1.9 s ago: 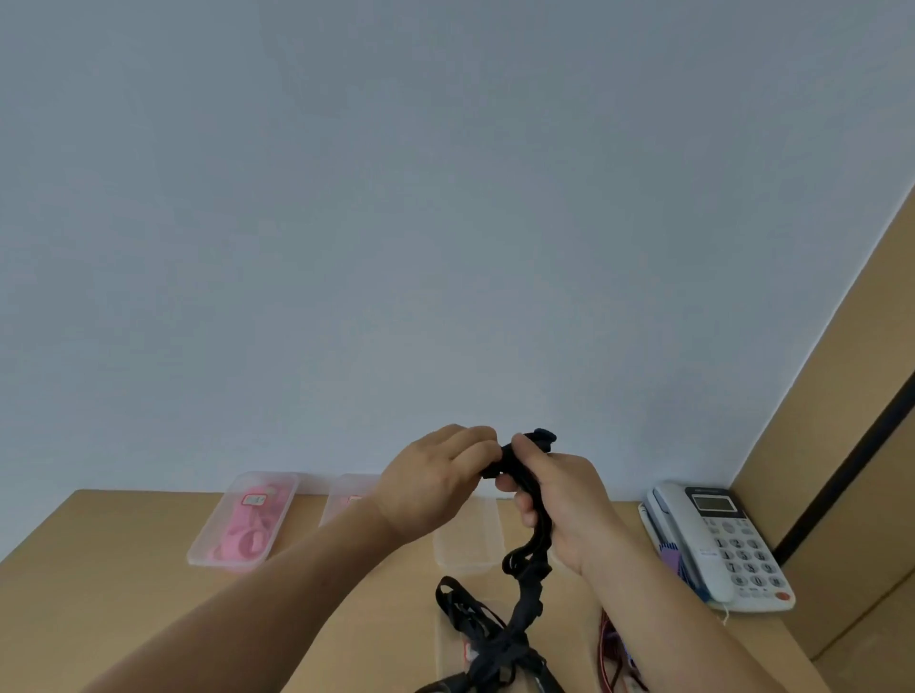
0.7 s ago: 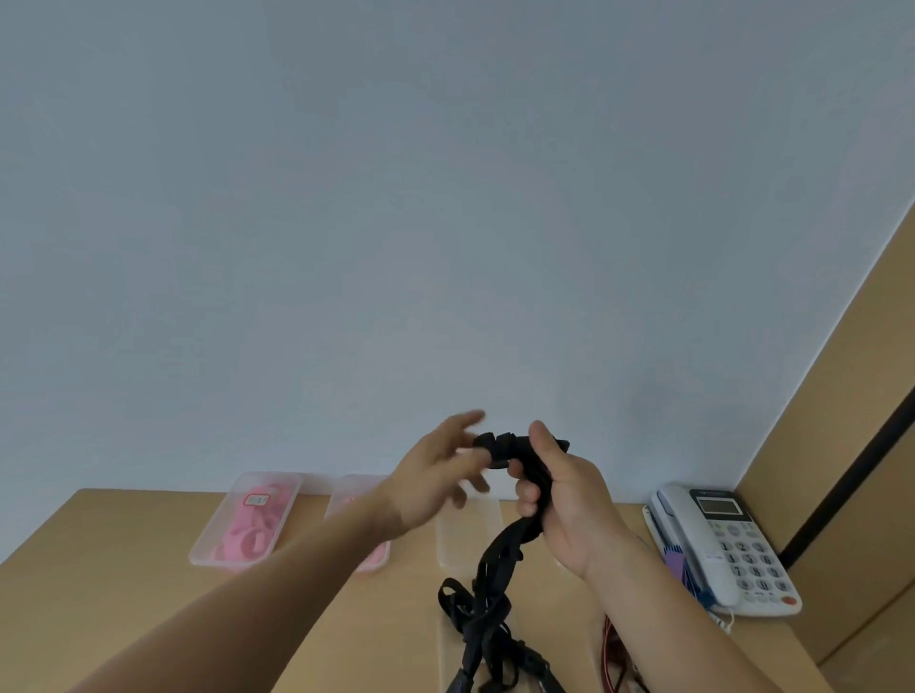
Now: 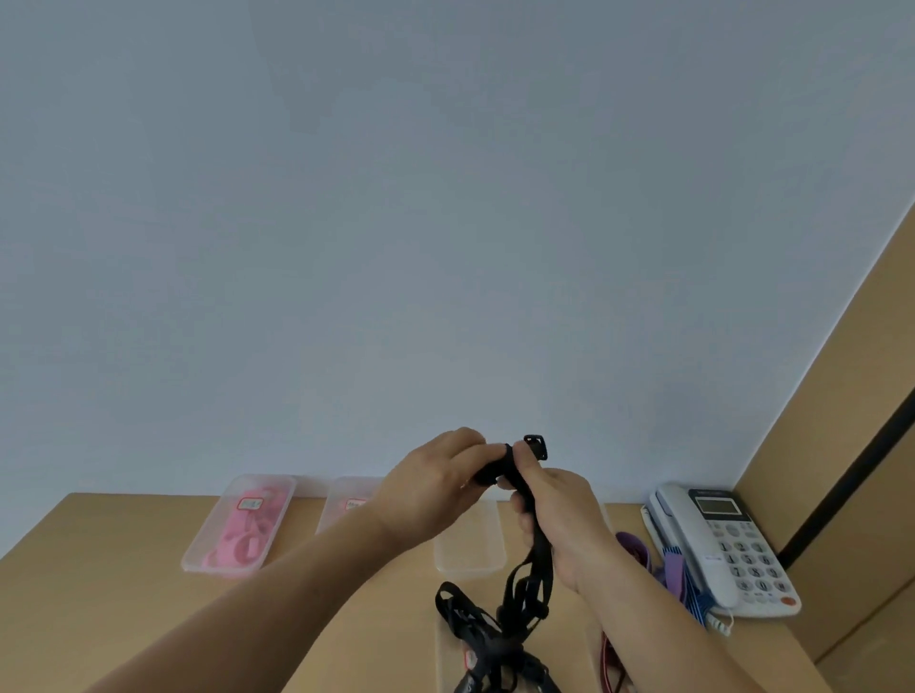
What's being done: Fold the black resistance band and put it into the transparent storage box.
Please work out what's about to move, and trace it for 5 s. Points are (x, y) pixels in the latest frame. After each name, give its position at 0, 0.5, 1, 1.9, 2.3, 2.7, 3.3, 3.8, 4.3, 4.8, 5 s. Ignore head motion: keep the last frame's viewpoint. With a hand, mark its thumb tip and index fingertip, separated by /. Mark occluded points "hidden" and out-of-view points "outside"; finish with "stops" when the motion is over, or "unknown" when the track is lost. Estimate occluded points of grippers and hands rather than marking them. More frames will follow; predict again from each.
black elastic strap with hooks: (515, 467) (512, 451) (509, 440) (518, 454) (505, 441) (522, 467) (520, 454) (497, 452) (501, 459) (491, 450) (488, 453)
left hand: (487, 476)/(503, 448) (481, 457)/(492, 447) (479, 446)/(483, 425) (498, 464)/(512, 464) (500, 461)/(497, 438) (494, 467)/(522, 434) (498, 450)/(495, 454) (470, 453)/(474, 439) (469, 477)/(477, 434) (478, 467)/(478, 442) (467, 460)/(469, 433)
right hand: (518, 442)/(494, 486) (518, 432)/(505, 466) (514, 445)/(497, 473) (524, 437)/(501, 470) (519, 433)/(502, 486) (522, 428)/(492, 468) (526, 438)/(497, 462) (501, 456)/(477, 473) (509, 432)/(483, 474) (501, 442)/(482, 479) (499, 455)/(480, 483)

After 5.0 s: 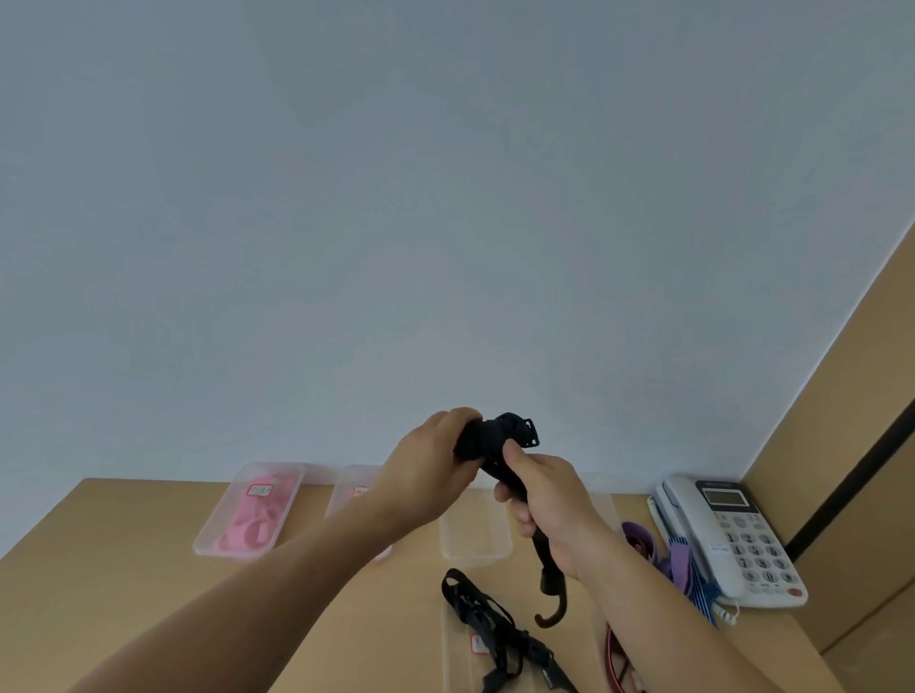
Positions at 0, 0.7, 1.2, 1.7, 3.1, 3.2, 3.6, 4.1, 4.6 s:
black elastic strap with hooks: (496, 442) (505, 456) (516, 461) (489, 457) (404, 454) (405, 462) (445, 497) (481, 480) (471, 481)
left hand: (474, 448)/(477, 421) (491, 462)/(497, 446) (489, 474)/(504, 428) (484, 463)/(484, 429) (429, 469)/(436, 468) (425, 479)/(445, 483) (453, 509)/(467, 523) (468, 513)/(464, 484) (470, 504)/(450, 479)
right hand: (507, 443)/(487, 471) (521, 435)/(492, 466) (524, 432)/(500, 464) (501, 455)/(492, 471) (419, 456)/(433, 438) (415, 480)/(432, 449) (445, 532)/(453, 483) (485, 511)/(464, 471) (488, 492)/(470, 481)

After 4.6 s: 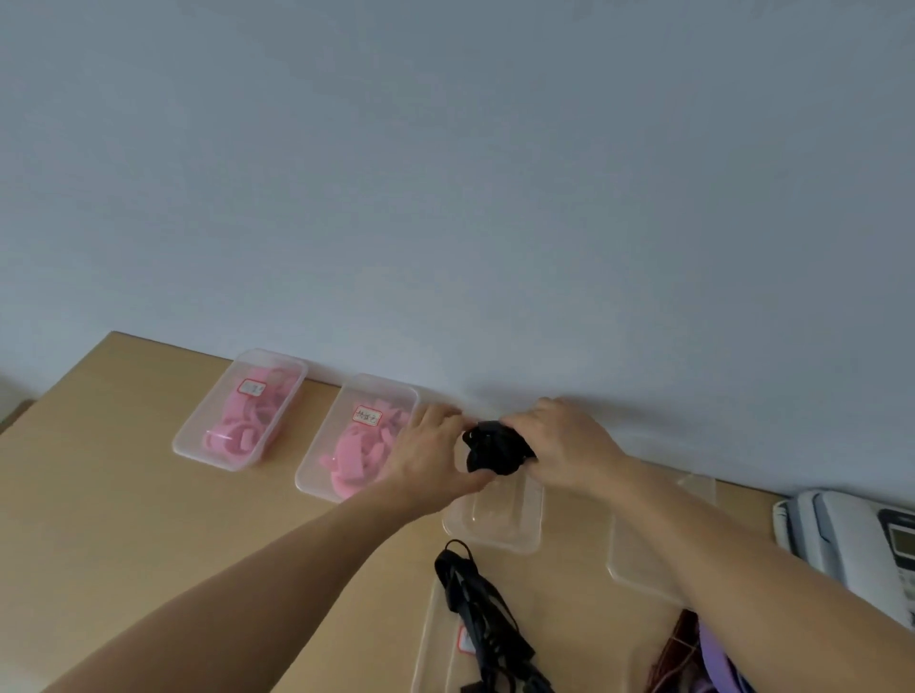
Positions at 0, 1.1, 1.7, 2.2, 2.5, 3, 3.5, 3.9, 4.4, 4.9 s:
black elastic strap with hooks: (496, 447) (494, 453) (496, 459) (471, 494) stops
black elastic strap with hooks: (489, 626) (489, 626) (489, 626) (489, 626) (513, 653) (501, 658) (445, 549) (379, 566) (465, 539) (403, 568)
left hand: (493, 470)/(478, 423) (485, 472)/(481, 443) (484, 475)/(478, 434) (485, 589)/(510, 548) (478, 649)/(507, 599) (545, 634)/(543, 638) (376, 479)/(414, 484) (332, 432)/(382, 395) (371, 495)/(422, 429) (336, 570)/(390, 641)
right hand: (525, 455)/(504, 432) (503, 460)/(498, 437) (509, 467)/(507, 436) (523, 642)/(533, 625) outside (556, 632)/(575, 571) (495, 542)/(482, 533) (325, 565)/(324, 525) (420, 519)/(416, 534) (384, 541)/(374, 555)

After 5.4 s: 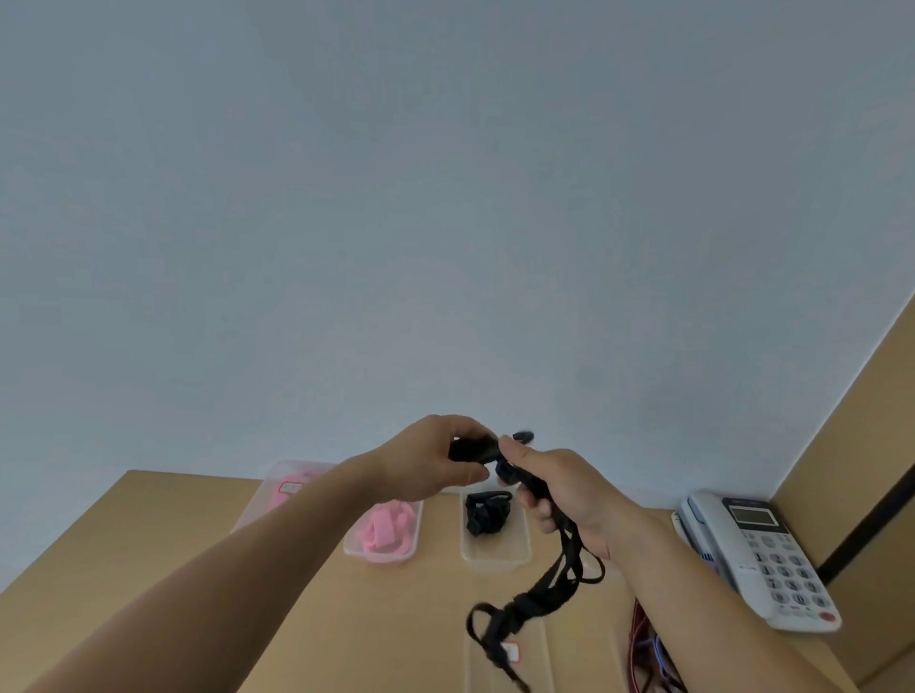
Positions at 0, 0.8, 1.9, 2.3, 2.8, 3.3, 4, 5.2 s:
black elastic strap with hooks: (526, 483) (507, 450) (508, 454) (530, 474) (517, 464) (505, 476) (521, 444) (530, 449)
left hand: (484, 468)/(494, 446) (497, 461)/(489, 474) (487, 461)/(493, 463) (441, 451)/(482, 432) (499, 443)/(511, 461) (498, 484)/(501, 471) (538, 459)/(509, 410) (507, 452)/(518, 489)
right hand: (499, 437)/(500, 487) (515, 443)/(504, 473) (523, 443)/(509, 492) (543, 427)/(499, 474) (536, 442)/(546, 481) (520, 466)/(565, 505) (535, 429)/(517, 450) (535, 427)/(515, 473)

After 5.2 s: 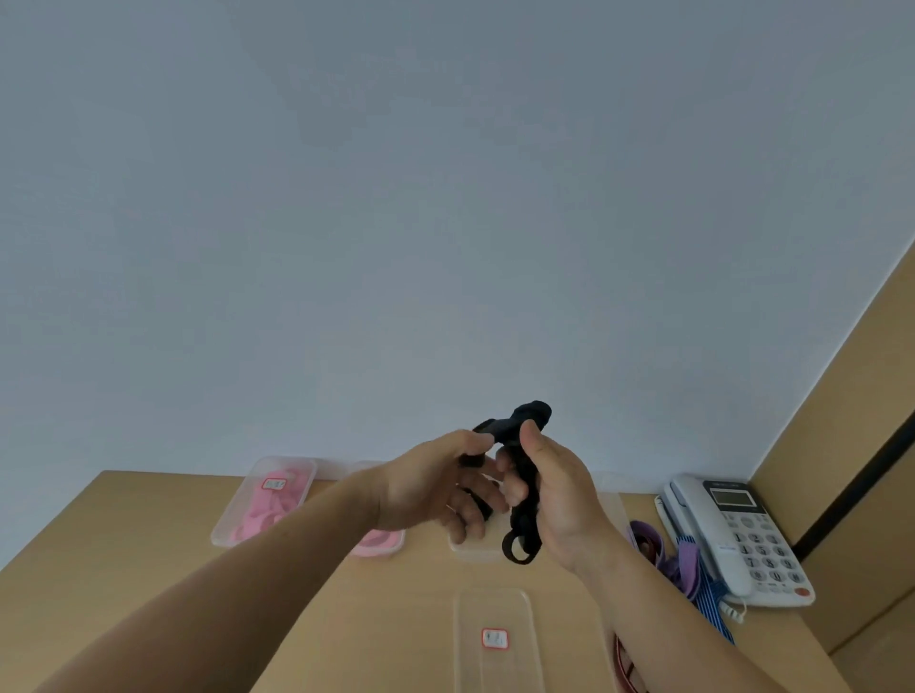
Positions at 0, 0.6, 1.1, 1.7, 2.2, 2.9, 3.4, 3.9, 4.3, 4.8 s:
black elastic strap with hooks: (516, 439) (520, 440) (518, 454) (519, 456) (518, 448) (468, 443) (474, 448) (487, 457) (477, 456) (474, 503)
left hand: (493, 443)/(504, 480) (497, 459)/(489, 456) (476, 453)/(478, 455) (496, 457)/(508, 477) (498, 452)/(482, 446) (459, 434)/(474, 451) (465, 442)/(483, 454) (474, 461)/(491, 448) (470, 463)/(489, 454) (457, 485)/(474, 454)
right hand: (520, 417)/(502, 464) (526, 435)/(504, 465) (513, 429)/(489, 460) (528, 439)/(499, 456) (524, 424)/(487, 454) (506, 457)/(485, 447) (499, 450)/(497, 454) (508, 433)/(516, 454) (487, 446)/(473, 474) (468, 511)/(459, 502)

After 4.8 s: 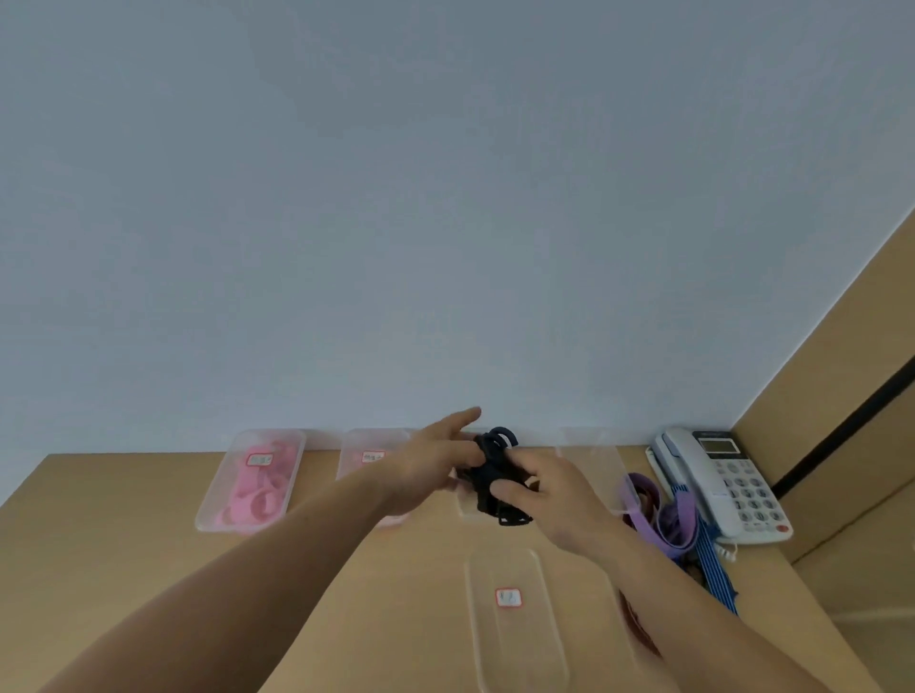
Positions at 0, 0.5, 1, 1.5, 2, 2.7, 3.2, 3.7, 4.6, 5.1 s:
black elastic strap with hooks: (497, 473) (505, 458) (488, 498) (488, 502) (487, 497) stops
transparent box lid with label: (513, 619) (513, 619) (513, 619) (513, 619) (513, 619) (513, 619) (513, 619) (509, 619) (489, 464) (487, 473)
left hand: (480, 457)/(492, 422) (483, 460)/(478, 441) (479, 505)/(468, 493) (478, 505)/(470, 502) (474, 496)/(472, 497) (468, 530)/(470, 492) (467, 584)/(469, 552) (459, 591)/(452, 558) (458, 454)/(458, 455) (452, 466)/(450, 466)
right hand: (493, 482)/(483, 474) (516, 468)/(505, 466) (495, 489)/(486, 493) (488, 494)/(471, 495) (496, 496)/(478, 488) (520, 522)/(510, 496) (498, 613)/(551, 596) (505, 612)/(547, 596) (507, 440)/(515, 442) (499, 452)/(515, 448)

